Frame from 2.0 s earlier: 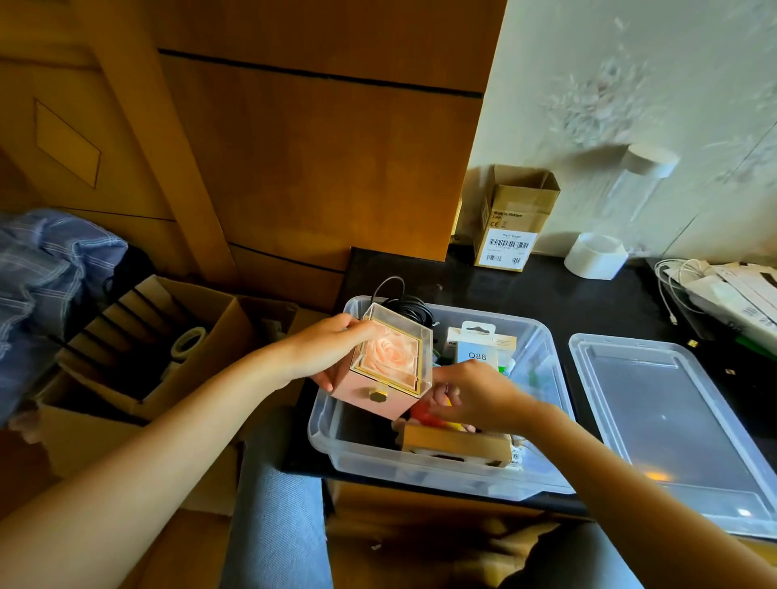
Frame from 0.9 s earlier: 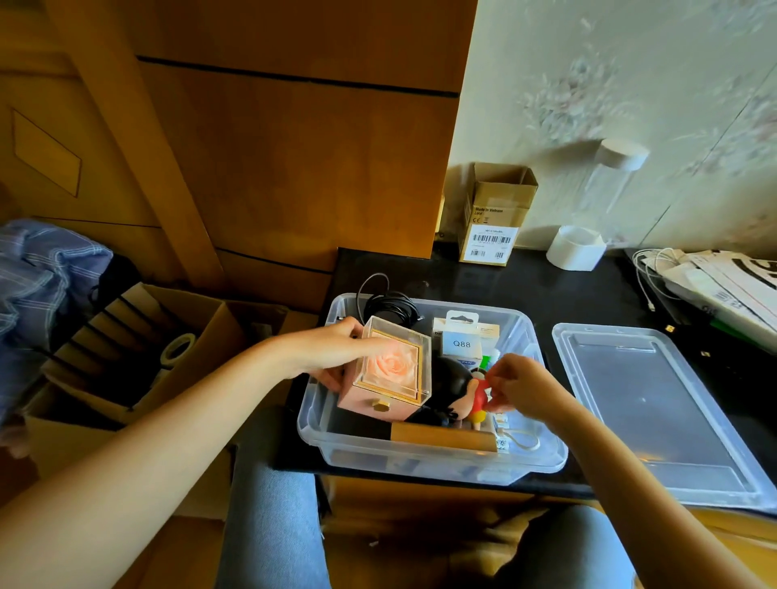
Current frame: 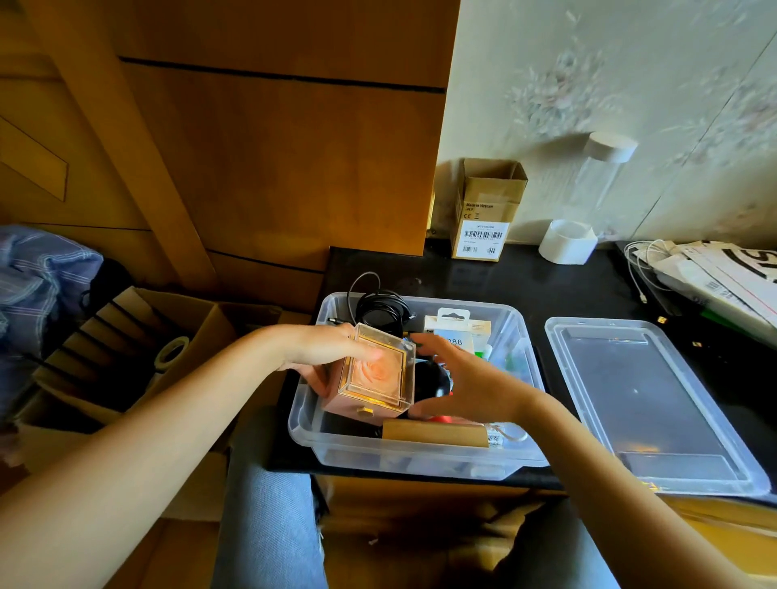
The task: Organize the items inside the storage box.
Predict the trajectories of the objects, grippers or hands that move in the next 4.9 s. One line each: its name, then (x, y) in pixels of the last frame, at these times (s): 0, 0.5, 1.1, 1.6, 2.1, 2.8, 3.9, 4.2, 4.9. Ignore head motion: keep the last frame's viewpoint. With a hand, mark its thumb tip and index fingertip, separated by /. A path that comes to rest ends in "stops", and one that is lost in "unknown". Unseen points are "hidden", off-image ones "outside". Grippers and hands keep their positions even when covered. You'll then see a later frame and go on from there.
pink rose box with clear lid: (371, 375) (367, 384) (357, 400) (356, 405) (351, 410) (353, 410) (348, 418) stops
black-haired cartoon boy figurine: (435, 386) (422, 389) (426, 393) (438, 412) (438, 412) (432, 398) stops
green panda puzzle cube: hidden hidden (400, 355) (400, 355) (400, 355) (400, 355) (381, 370) (388, 363) (409, 336)
left hand: (382, 355)/(380, 348) (382, 408)/(392, 338) (356, 427)/(377, 353) (349, 427)/(368, 364) (344, 434)/(373, 372) (365, 415)/(382, 367) (382, 411)/(371, 377) (384, 414)/(367, 392) (356, 349)/(363, 350)
right hand: (410, 405)/(406, 334) (376, 407)/(380, 340) (404, 409)/(399, 380) (400, 400)/(392, 394) (399, 414)/(384, 390) (409, 415)/(398, 371) (390, 373)/(390, 383) (401, 364)/(410, 370) (399, 343)/(401, 320)

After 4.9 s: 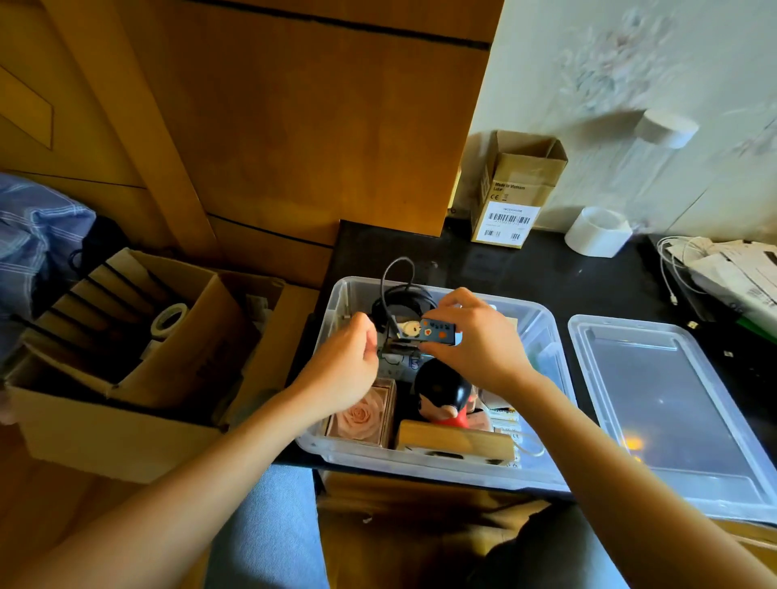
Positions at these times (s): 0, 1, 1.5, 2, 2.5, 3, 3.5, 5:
green panda puzzle cube: (429, 332) (403, 342) (362, 371) (371, 366) (367, 361) (359, 367) (354, 392) (350, 414)
left hand: (370, 344)/(378, 346) (376, 338)/(377, 339) (381, 322)/(378, 322) (366, 348)/(363, 300) (408, 326)/(412, 298) (372, 333)/(384, 316) (386, 354)/(410, 353) (402, 387)/(398, 377)
right hand: (419, 340)/(422, 313) (427, 331)/(417, 333) (371, 383)/(390, 385) (388, 395)/(392, 348) (371, 377)/(379, 356) (378, 374)/(387, 342) (371, 378)/(386, 383) (405, 400)/(401, 388)

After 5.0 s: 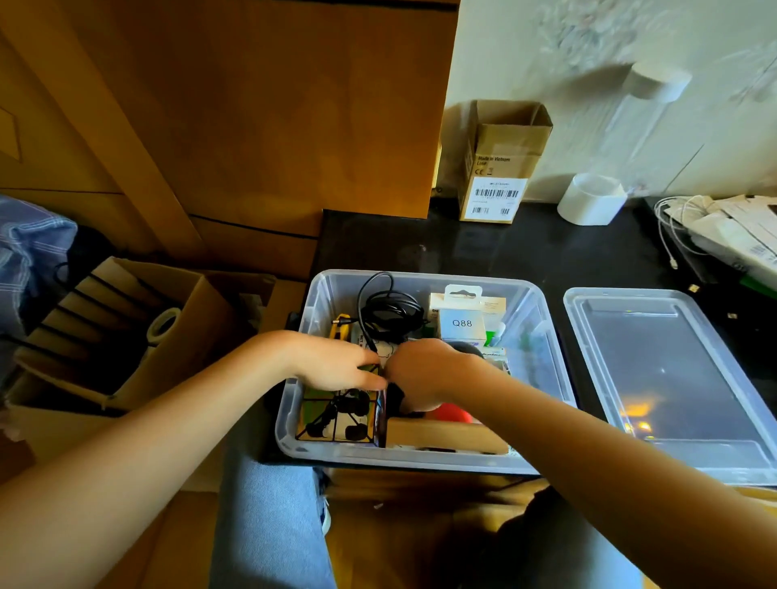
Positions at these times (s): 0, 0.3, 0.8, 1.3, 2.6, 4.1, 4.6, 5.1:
black-haired cartoon boy figurine: (453, 401) (453, 401) (453, 401) (453, 401) (456, 388) (494, 415) stops
green panda puzzle cube: (339, 410) (339, 411) (338, 418) (341, 421) (347, 426) (349, 416) stops
coiled black cable: (392, 315) (392, 315) (392, 315) (392, 315) (392, 315) (379, 287) (440, 383) (431, 398)
left hand: (389, 380)/(387, 369) (390, 376)/(386, 365) (386, 377)/(371, 382) (378, 386)/(378, 371) (398, 381)/(392, 372) (367, 275)/(363, 284) (442, 392)/(445, 382) (377, 308)/(383, 338)
right hand: (394, 392)/(391, 379) (396, 400)/(390, 383) (397, 393)/(396, 383) (391, 380)/(394, 370) (433, 372)/(447, 339) (460, 295)/(450, 289) (457, 393)/(450, 388) (424, 357)/(430, 350)

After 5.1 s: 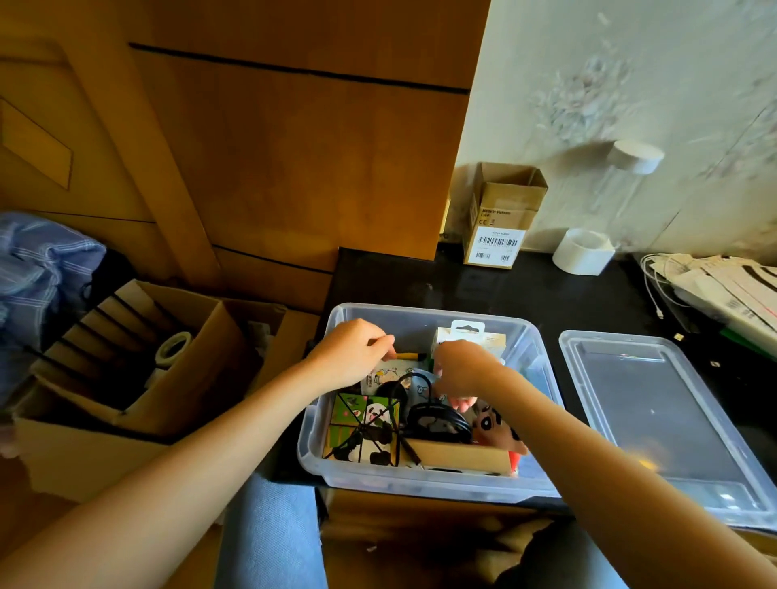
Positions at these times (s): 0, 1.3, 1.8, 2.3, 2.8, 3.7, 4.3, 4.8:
light blue wet wipes packet: (421, 386) (422, 340) (346, 292) (339, 307) (346, 310) (344, 309) (357, 309) (381, 339)
light blue wet wipes packet: (386, 375) (395, 315) (331, 284) (321, 301) (330, 302) (326, 302) hidden hidden
yellow and black tape measure: hidden hidden hidden hidden hidden hidden (389, 376) (408, 379)
left hand: (393, 334)/(396, 363) (396, 327)/(411, 322) (346, 312)/(322, 302) (348, 324)/(326, 313) (357, 336)/(333, 324) (349, 326)/(331, 311) (361, 331)/(343, 303) (369, 364)/(360, 343)
right hand: (432, 383)/(436, 377) (441, 296)/(443, 303) (386, 330)/(375, 335) (373, 387)/(347, 359) (380, 385)/(360, 374) (389, 371)/(379, 347) (388, 389)/(397, 376) (400, 391)/(393, 372)

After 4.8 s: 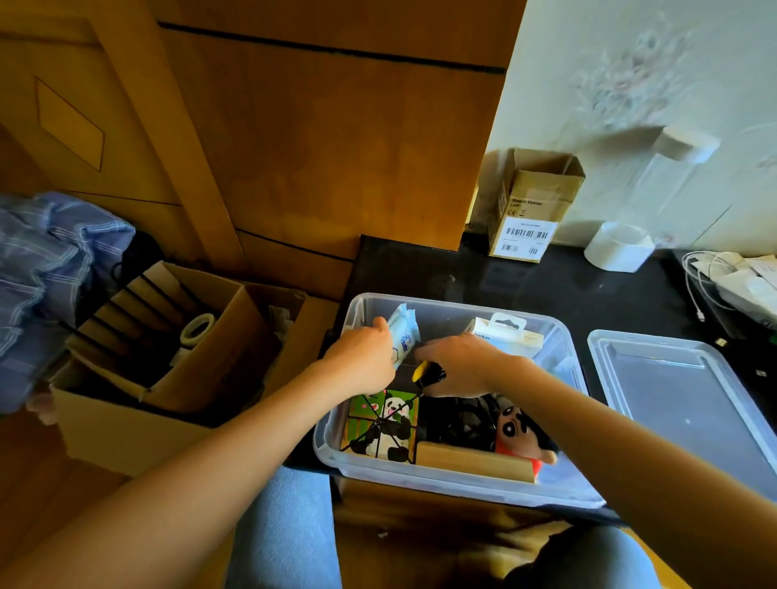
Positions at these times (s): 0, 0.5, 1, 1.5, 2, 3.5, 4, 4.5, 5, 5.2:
black-haired cartoon boy figurine: (520, 435) (520, 435) (520, 435) (520, 435) (520, 435) (521, 431) (537, 389) (537, 364) (512, 312) (445, 296)
light blue wet wipes packet: (402, 333) (401, 355) (409, 366) (401, 371) (397, 372) (390, 371) stops
yellow and black tape measure: (427, 374) (424, 375) (428, 374) (430, 375) (426, 377) (449, 357) (445, 360) (441, 362) stops
left hand: (388, 357)/(379, 335) (388, 374)/(381, 370) (379, 373)/(389, 376) (377, 368)/(403, 361) (380, 364)/(402, 353) (425, 343)/(442, 346) (501, 379)/(534, 347) (542, 399)/(566, 365) (532, 316)/(512, 288) (467, 299)/(441, 279)
right hand: (418, 386)/(412, 365) (414, 386)/(414, 367) (417, 384)/(419, 371) (421, 384)/(418, 367) (421, 382)/(422, 372) (522, 466)/(512, 400) (521, 411)/(501, 348) (548, 369)/(492, 314) (499, 329)/(515, 261) (430, 319)/(448, 253)

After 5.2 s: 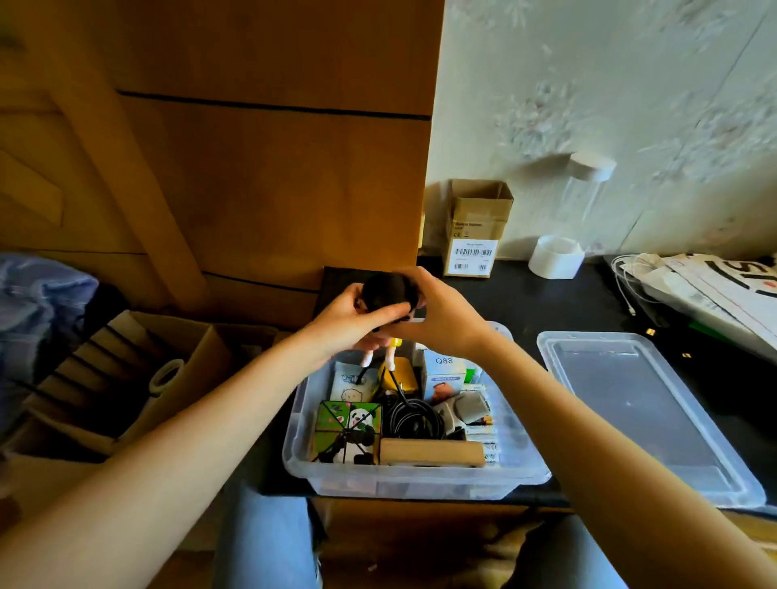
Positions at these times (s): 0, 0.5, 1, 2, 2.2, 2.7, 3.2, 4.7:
black-haired cartoon boy figurine: (388, 307) (363, 330) (353, 334) (368, 363) (370, 361) (363, 363) (356, 363) (347, 350)
coiled black cable: (413, 419) (413, 419) (413, 419) (413, 419) (413, 419) (413, 419) (413, 419) (439, 384)
yellow and black tape measure: (398, 376) (398, 376) (397, 380) (395, 387) (393, 389) (406, 392) (403, 395) hidden
left hand: (408, 308)/(388, 295) (389, 330)/(350, 321) (376, 335)/(348, 321) (378, 355)/(353, 341) (373, 351)/(355, 329) (362, 370)/(375, 336) (357, 360)/(369, 327) (424, 349)/(436, 349)
right hand: (379, 330)/(390, 271) (395, 339)/(391, 322) (374, 370)/(367, 370) (394, 382)/(386, 386) (396, 381)/(397, 389) (379, 374)/(379, 386) (393, 382)/(388, 384) (449, 371)/(449, 369)

